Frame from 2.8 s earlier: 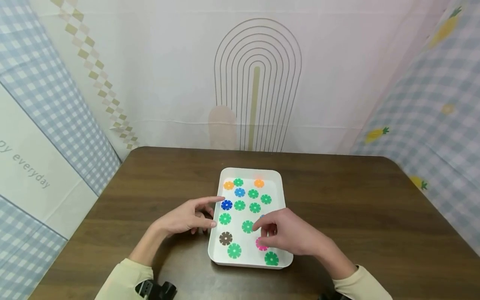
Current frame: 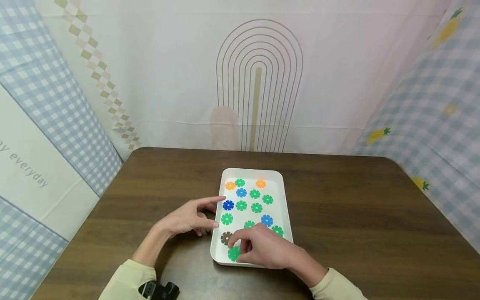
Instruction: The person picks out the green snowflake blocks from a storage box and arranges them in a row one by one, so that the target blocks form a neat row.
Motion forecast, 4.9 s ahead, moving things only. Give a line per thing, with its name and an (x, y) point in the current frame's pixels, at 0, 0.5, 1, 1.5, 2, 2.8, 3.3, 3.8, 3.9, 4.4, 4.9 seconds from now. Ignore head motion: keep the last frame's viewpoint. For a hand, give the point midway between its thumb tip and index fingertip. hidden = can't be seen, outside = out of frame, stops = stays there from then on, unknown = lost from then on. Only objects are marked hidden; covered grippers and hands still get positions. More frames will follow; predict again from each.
green snowflake block: (234, 253) (249, 227) (290, 200) (299, 200) (294, 206) (291, 209) stops
right hand: (235, 255) (250, 229) (291, 201) (302, 200) (296, 205) (293, 209) (292, 208) (293, 204) (291, 203) (275, 230) (269, 248)

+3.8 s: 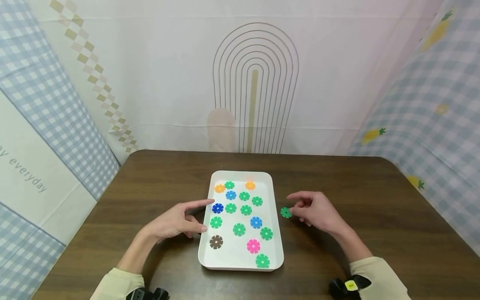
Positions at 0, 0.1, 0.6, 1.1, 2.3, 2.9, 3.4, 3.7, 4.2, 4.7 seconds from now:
green snowflake block: (263, 261) (263, 261) (263, 261) (263, 261) (263, 261) (261, 261) (260, 260) (260, 261) (258, 260) (264, 233)
right hand: (289, 205) (288, 205) (271, 232) (266, 250) (265, 259) (261, 263) (261, 262) (260, 262) (260, 257) (268, 231)

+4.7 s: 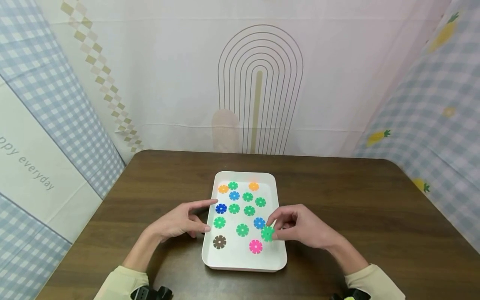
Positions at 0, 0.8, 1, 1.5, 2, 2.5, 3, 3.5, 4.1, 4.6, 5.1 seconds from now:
green snowflake block: (268, 233) (294, 210) (301, 208) (304, 210) (304, 212) (303, 213) (303, 214) hidden hidden (304, 214) (304, 214)
right hand: (271, 231) (298, 210) (306, 208) (308, 210) (308, 212) (308, 213) (308, 213) (290, 214) (275, 227) (270, 233) (271, 235)

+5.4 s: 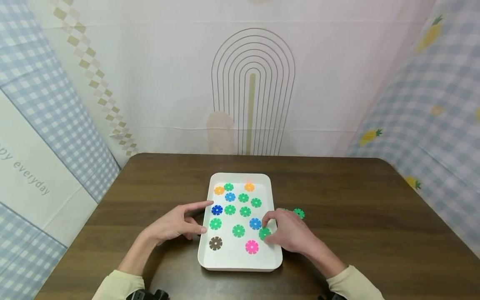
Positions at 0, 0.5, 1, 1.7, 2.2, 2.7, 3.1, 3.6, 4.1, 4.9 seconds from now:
green snowflake block: (265, 233) (263, 235) (261, 235) (259, 235) (264, 222) (279, 210) (290, 209) (304, 206) (310, 206) (312, 213)
right hand: (265, 236) (264, 234) (261, 238) (260, 235) (267, 221) (282, 210) (295, 210) (308, 206) (314, 206) (316, 213)

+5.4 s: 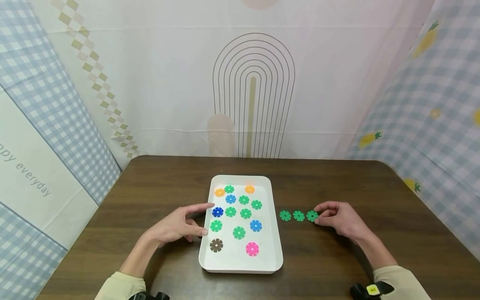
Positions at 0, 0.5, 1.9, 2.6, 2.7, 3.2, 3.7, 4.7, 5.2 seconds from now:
green snowflake block: (239, 232) (239, 232) (239, 232) (239, 232) (239, 232) (239, 233) (239, 233) (237, 234) (240, 219)
right hand: (315, 216) (316, 213) (242, 223) (240, 230) (240, 231) (240, 234) (240, 235) (238, 233) (243, 219)

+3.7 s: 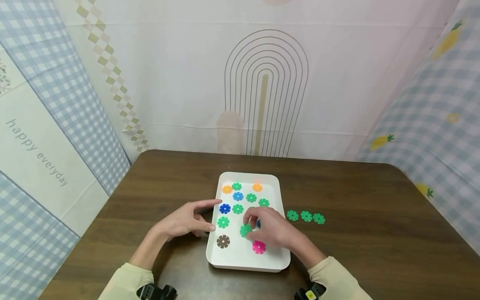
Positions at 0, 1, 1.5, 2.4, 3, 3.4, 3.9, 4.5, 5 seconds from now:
green snowflake block: (246, 231) (244, 231) (248, 217) (310, 207) (327, 210) (333, 213) (333, 217) stops
right hand: (247, 232) (245, 230) (251, 216) (313, 207) (330, 209) (336, 212) (337, 216) stops

